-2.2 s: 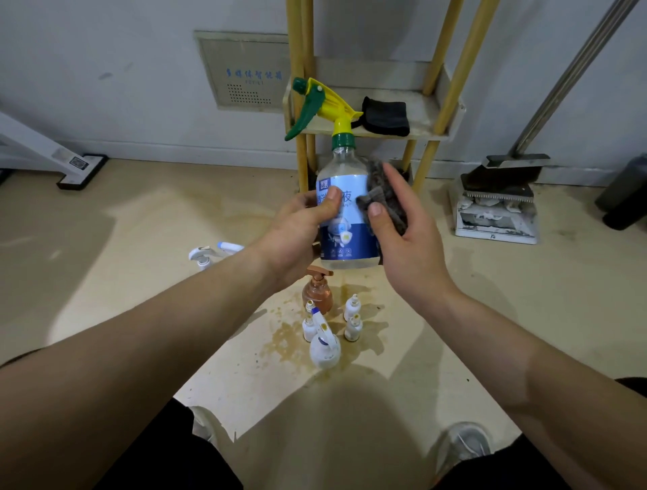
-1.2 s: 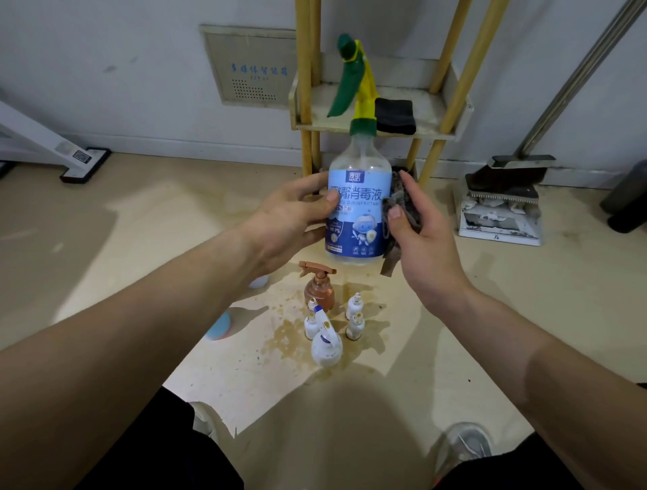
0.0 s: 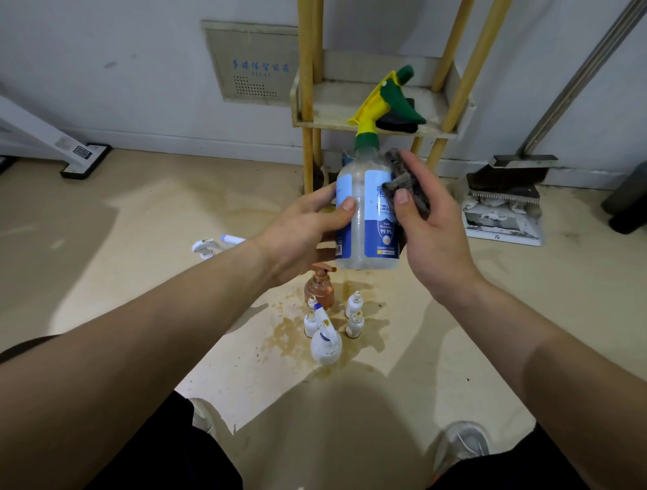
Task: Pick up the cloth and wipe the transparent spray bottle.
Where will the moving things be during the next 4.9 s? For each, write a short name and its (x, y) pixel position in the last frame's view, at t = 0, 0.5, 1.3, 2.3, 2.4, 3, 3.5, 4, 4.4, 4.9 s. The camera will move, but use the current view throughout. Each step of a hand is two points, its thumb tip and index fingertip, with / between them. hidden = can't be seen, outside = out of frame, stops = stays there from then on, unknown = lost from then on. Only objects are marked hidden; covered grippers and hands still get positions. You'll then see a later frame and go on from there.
transparent spray bottle with blue label and yellow-green trigger: (365, 191) (338, 176) (343, 190) (341, 173) (340, 173) (323, 174) (337, 167) (338, 161) (336, 176) (339, 181)
dark grey cloth: (404, 186) (363, 194) (372, 198) (361, 189) (362, 191) (361, 207) (384, 203) (381, 197) (368, 196) (380, 190)
left hand: (354, 204)/(364, 192) (345, 188)/(356, 196) (350, 207)/(352, 188) (338, 197)/(355, 182) (344, 194)/(358, 192) (341, 190)/(330, 184) (339, 178)/(343, 188) (326, 167)/(338, 187) (332, 166)/(345, 191) (349, 186)/(354, 200)
right hand: (398, 192)/(401, 154) (364, 230)/(355, 184) (370, 220)/(358, 181) (359, 223)/(342, 186) (363, 218)/(350, 176) (358, 227)/(353, 176) (379, 216)/(379, 161) (376, 214)/(375, 160) (364, 215)/(372, 162) (374, 210)/(386, 157)

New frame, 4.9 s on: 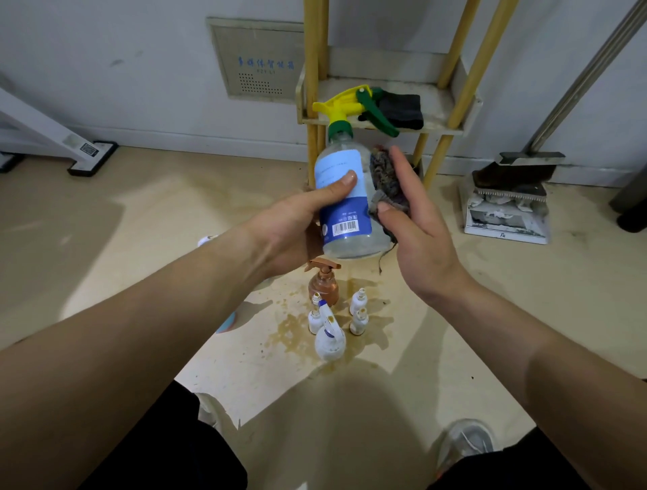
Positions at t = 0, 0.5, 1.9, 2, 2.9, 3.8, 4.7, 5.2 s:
transparent spray bottle with blue label and yellow-green trigger: (345, 177) (316, 165) (367, 213) (370, 211) (345, 214) (338, 224) (361, 197) (342, 172)
dark grey cloth: (386, 186) (376, 201) (403, 203) (407, 207) (376, 183) (370, 229) (370, 234) (369, 179)
left hand: (355, 181)/(360, 196) (348, 162)/(331, 174) (333, 189)/(361, 174) (335, 205)/(361, 175) (380, 235)/(364, 191) (366, 198)/(341, 175) (354, 178)/(315, 169) (372, 213)/(347, 179)
right hand: (380, 205)/(392, 153) (363, 201)/(392, 174) (401, 192)/(389, 170) (405, 191)/(394, 172) (379, 200)/(367, 165) (372, 222)/(371, 192) (383, 211)/(379, 202) (375, 207)/(369, 167)

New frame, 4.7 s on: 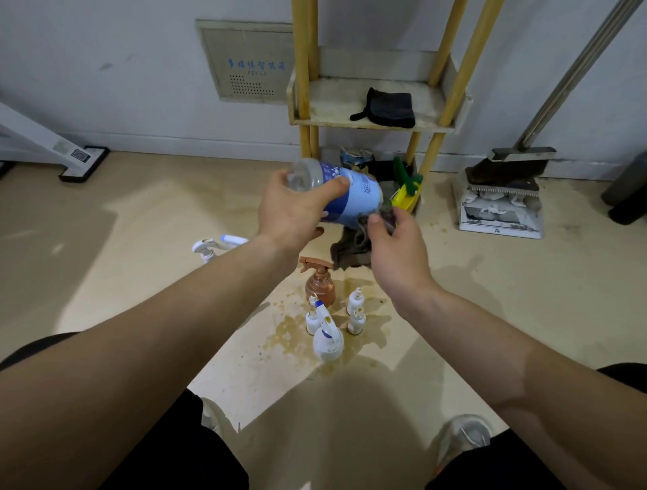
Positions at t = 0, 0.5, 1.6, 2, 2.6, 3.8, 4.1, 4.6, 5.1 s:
transparent spray bottle with blue label and yellow-green trigger: (354, 197) (334, 173) (334, 191) (313, 185) (288, 207) (132, 275) (86, 258) (145, 275) (171, 284)
dark grey cloth: (364, 234) (360, 179) (368, 194) (359, 208) (333, 228) (226, 262) (206, 255) (215, 268) (228, 269)
left hand: (345, 179)/(306, 170) (364, 214)/(339, 180) (353, 184)/(354, 194) (333, 174)/(323, 182) (319, 212)/(283, 197) (149, 239)/(132, 231) (95, 225)/(78, 217) (140, 255)/(138, 253) (167, 271)/(165, 265)
right hand: (375, 211)/(372, 202) (368, 208)/(360, 168) (365, 204)/(372, 162) (352, 222)/(359, 181) (297, 251)/(308, 201) (220, 278)/(212, 246) (201, 267)/(192, 244) (214, 276)/(207, 265) (226, 281)/(219, 262)

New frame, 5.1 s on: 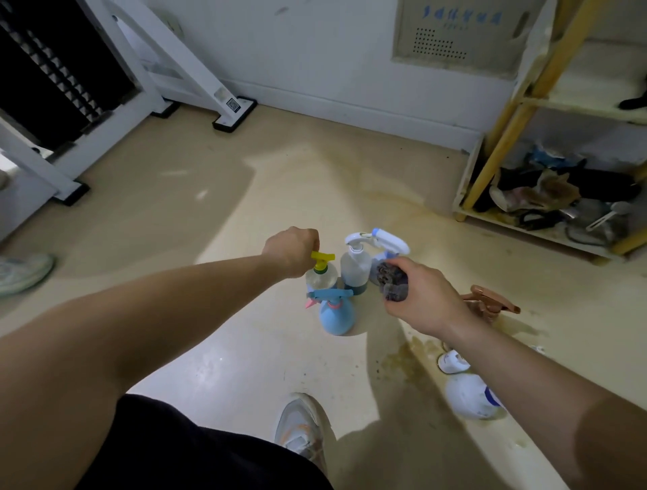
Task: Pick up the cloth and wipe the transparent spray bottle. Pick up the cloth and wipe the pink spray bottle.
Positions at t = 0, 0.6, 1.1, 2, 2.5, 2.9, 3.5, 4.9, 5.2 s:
transparent spray bottle with blue label and yellow-green trigger: (320, 278) (353, 290) (400, 308) stops
dark grey cloth: (393, 282) (611, 303) outside outside outside outside outside outside outside
pink spray bottle: (484, 306) (484, 306) (484, 321) (502, 305) outside outside outside outside outside
left hand: (312, 256)/(311, 249) (460, 282)/(450, 262) (487, 308)/(493, 282) (527, 281)/(528, 276) outside outside outside outside outside
right hand: (388, 297)/(382, 268) (584, 328)/(592, 267) (628, 366)/(636, 325) outside outside outside outside outside outside

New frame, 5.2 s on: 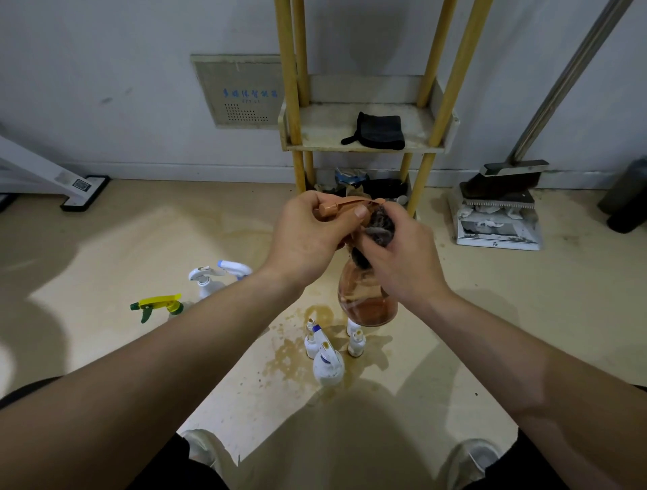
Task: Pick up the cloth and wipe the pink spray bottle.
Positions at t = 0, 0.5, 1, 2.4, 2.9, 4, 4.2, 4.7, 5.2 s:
dark grey cloth: (375, 230) (385, 211) (400, 204) (384, 215) (365, 206) (373, 229) (365, 222) (355, 210) (355, 209)
pink spray bottle: (366, 279) (363, 256) (362, 244) (353, 217) (337, 204) (337, 191) (334, 188) (333, 196) (331, 203)
left hand: (359, 209)/(346, 210) (315, 197)/(338, 219) (375, 296)/(367, 238) (372, 257)/(361, 222) (363, 239)/(350, 210) (331, 215)/(337, 215) (339, 211)/(331, 209) (334, 203)/(339, 203) (339, 215)/(341, 223)
right hand: (354, 227)/(360, 211) (369, 200)/(367, 187) (380, 189)/(376, 185) (383, 214)/(363, 201) (369, 220)/(365, 180) (375, 237)/(369, 192) (362, 237)/(365, 187) (358, 240)/(355, 178) (364, 240)/(345, 183)

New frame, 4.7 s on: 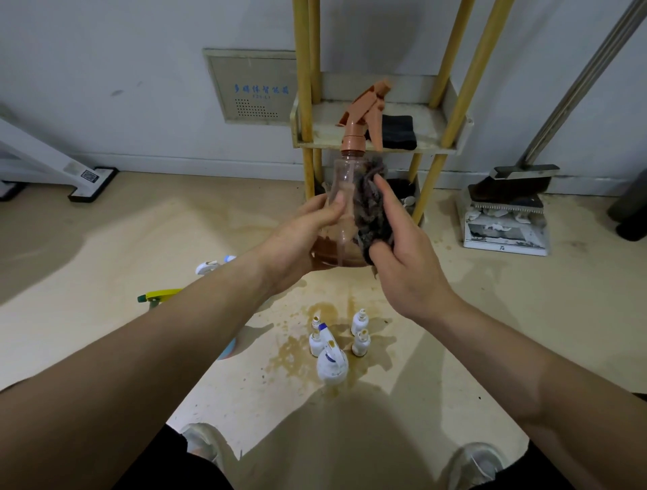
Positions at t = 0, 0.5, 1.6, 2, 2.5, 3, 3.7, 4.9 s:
dark grey cloth: (371, 209) (371, 208) (370, 212) (367, 221) (377, 234) (362, 216) (388, 225) (371, 246)
pink spray bottle: (348, 194) (346, 201) (344, 206) (341, 209) (347, 232) (359, 256) (357, 229) (341, 214)
left hand: (349, 201)/(353, 202) (355, 213)/(355, 221) (348, 210)/(355, 216) (346, 211)/(349, 202) (347, 229)/(350, 213) (364, 249)/(364, 220) (358, 225)/(359, 210) (348, 211)/(347, 203)
right hand: (372, 239)/(371, 176) (380, 239)/(361, 181) (382, 245)/(360, 192) (374, 254)/(353, 197) (372, 251)/(363, 193) (371, 234)/(364, 191) (386, 235)/(378, 202) (372, 231)/(370, 199)

